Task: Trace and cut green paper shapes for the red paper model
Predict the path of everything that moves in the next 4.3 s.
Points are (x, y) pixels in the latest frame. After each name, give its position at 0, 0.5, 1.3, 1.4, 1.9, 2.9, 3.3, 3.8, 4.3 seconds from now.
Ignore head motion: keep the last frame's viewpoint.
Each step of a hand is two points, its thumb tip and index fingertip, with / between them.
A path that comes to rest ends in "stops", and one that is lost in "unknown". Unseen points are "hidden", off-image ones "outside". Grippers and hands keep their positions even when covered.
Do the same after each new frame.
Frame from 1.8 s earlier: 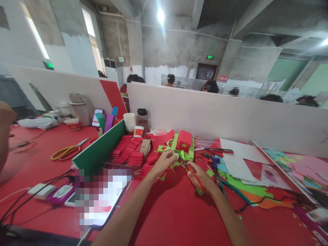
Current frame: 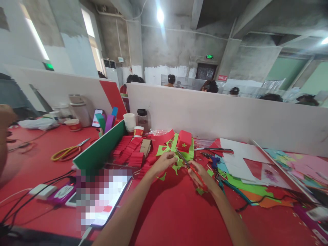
scissors with red and yellow handles: (192, 169) (206, 170) (198, 179) (196, 188) stops
green paper sheet with cut-out holes: (170, 152) (166, 147) (173, 160) (176, 161) (194, 170) (229, 169) (240, 169) stops
small green paper circle: (177, 159) (170, 152) hidden hidden hidden hidden hidden hidden (182, 162)
left hand: (180, 158)/(175, 162) (172, 151)/(171, 155) (168, 152)/(169, 153) (168, 153)/(169, 153) (175, 160)/(178, 158) (168, 154)/(167, 157) (167, 161)/(167, 163) (171, 164)/(170, 163) (186, 166)/(182, 165)
right hand: (186, 170)/(186, 168) (197, 171)/(197, 164) (188, 177)/(186, 159) (183, 178)/(183, 156) (189, 168)/(184, 158) unknown

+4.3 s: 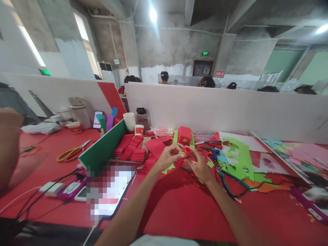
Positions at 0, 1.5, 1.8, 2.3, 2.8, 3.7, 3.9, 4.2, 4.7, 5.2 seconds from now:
scissors with red and yellow handles: (193, 174) (193, 174) (193, 174) (193, 174) (193, 174) (191, 171) (190, 170) (190, 157) (186, 153) (181, 148)
small green paper circle: (182, 154) (188, 158) (188, 157) (186, 155) (179, 146) (175, 149) (175, 141) (173, 132) (183, 135) (182, 134)
left hand: (186, 156)/(182, 156) (190, 156)/(186, 157) (189, 155)/(186, 154) (187, 153)/(185, 153) (180, 146)/(177, 148) (180, 152)/(178, 154) (178, 143)/(176, 145) (177, 130)/(174, 133) (185, 133)/(183, 137) (184, 133)/(182, 138)
right hand: (184, 160)/(184, 148) (187, 160)/(183, 151) (186, 160)/(182, 152) (187, 160)/(184, 152) (193, 152)/(191, 149) (197, 177)/(188, 168) (198, 176)/(191, 169) (198, 166)/(194, 155) unknown

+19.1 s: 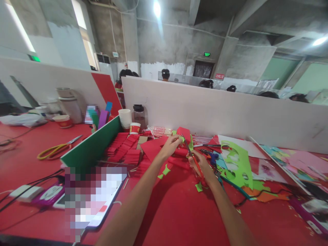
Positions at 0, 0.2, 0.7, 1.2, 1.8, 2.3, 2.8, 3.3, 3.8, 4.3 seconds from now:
left hand: (184, 140)/(183, 145) (183, 140)/(182, 145) (183, 139)/(183, 143) (185, 138)/(183, 143) (185, 139)/(184, 144) (184, 139)/(182, 145) (182, 141)/(181, 146) (181, 142)/(180, 147) (181, 143)/(179, 147) (180, 145)/(179, 149)

